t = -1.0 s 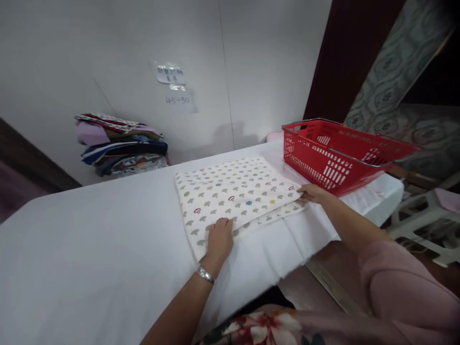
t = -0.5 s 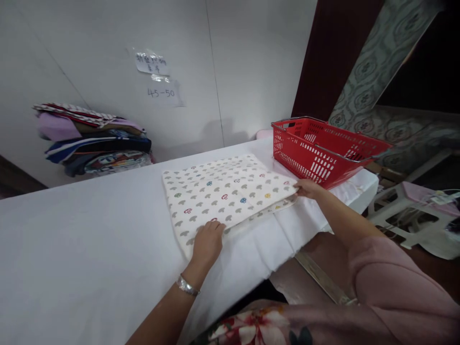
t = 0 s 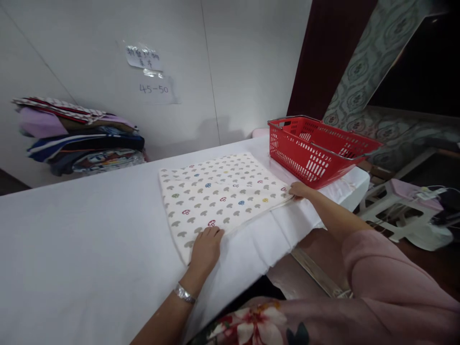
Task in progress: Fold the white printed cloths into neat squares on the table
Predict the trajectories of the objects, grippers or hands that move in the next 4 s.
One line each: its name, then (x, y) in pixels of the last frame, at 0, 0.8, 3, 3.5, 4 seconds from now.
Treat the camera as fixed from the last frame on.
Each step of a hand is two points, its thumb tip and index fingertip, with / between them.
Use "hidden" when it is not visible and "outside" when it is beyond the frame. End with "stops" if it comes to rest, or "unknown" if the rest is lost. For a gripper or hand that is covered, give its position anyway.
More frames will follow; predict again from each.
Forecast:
white mushroom-print cloth: (217, 194) (219, 194) (223, 195) (206, 218) (126, 88)
left hand: (216, 238)/(224, 232) (239, 220)/(245, 216) (137, 254)/(131, 238) outside unknown
right hand: (288, 194)/(287, 194) (285, 191)/(287, 191) (286, 172)/(284, 164) unknown

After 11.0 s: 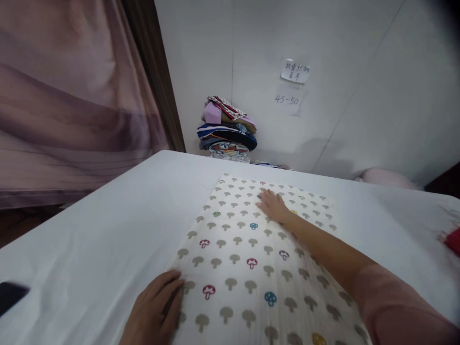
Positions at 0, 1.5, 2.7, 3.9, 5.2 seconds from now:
white mushroom-print cloth: (264, 234) (280, 269) (274, 264) stops
left hand: (181, 295)/(184, 282) outside/(256, 322) outside outside outside
right hand: (259, 203)/(259, 195) outside outside outside outside

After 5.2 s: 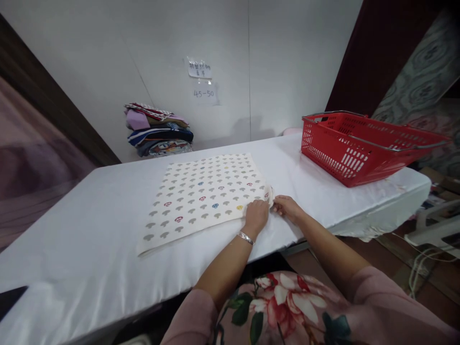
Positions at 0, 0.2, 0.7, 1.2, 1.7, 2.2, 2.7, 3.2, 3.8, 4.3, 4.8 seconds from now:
white mushroom-print cloth: (207, 193) (207, 193) (208, 192) (215, 188) stops
left hand: (267, 207)/(267, 208) (267, 207)/(266, 208) (270, 209)/(269, 207) (256, 213)/(260, 209) (224, 223)/(231, 216) (201, 230)/(203, 225) (202, 227)/(205, 224) (204, 231)/(206, 228) (200, 231)/(208, 220) (196, 228)/(202, 226) (199, 228)/(204, 227)
right hand: (272, 201)/(274, 202) (271, 199)/(273, 203) (269, 200)/(274, 204) (272, 202)/(275, 202) (273, 205)/(271, 200) (273, 205)/(271, 205) (246, 218)/(241, 216) (241, 218)/(236, 218) (245, 215)/(236, 214) (240, 213)/(237, 214) (243, 219)/(236, 219)

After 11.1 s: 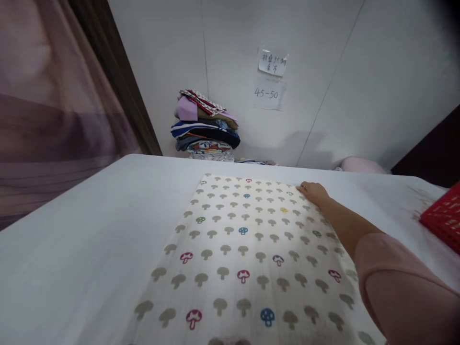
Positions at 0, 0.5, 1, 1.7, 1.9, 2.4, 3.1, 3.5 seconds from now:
white mushroom-print cloth: (255, 240) (254, 241) (259, 244) (272, 274) (279, 278) (285, 284) (286, 283) (288, 285)
right hand: (297, 186)/(301, 189) (304, 185)/(306, 186) (300, 209)/(297, 204) outside outside outside outside outside

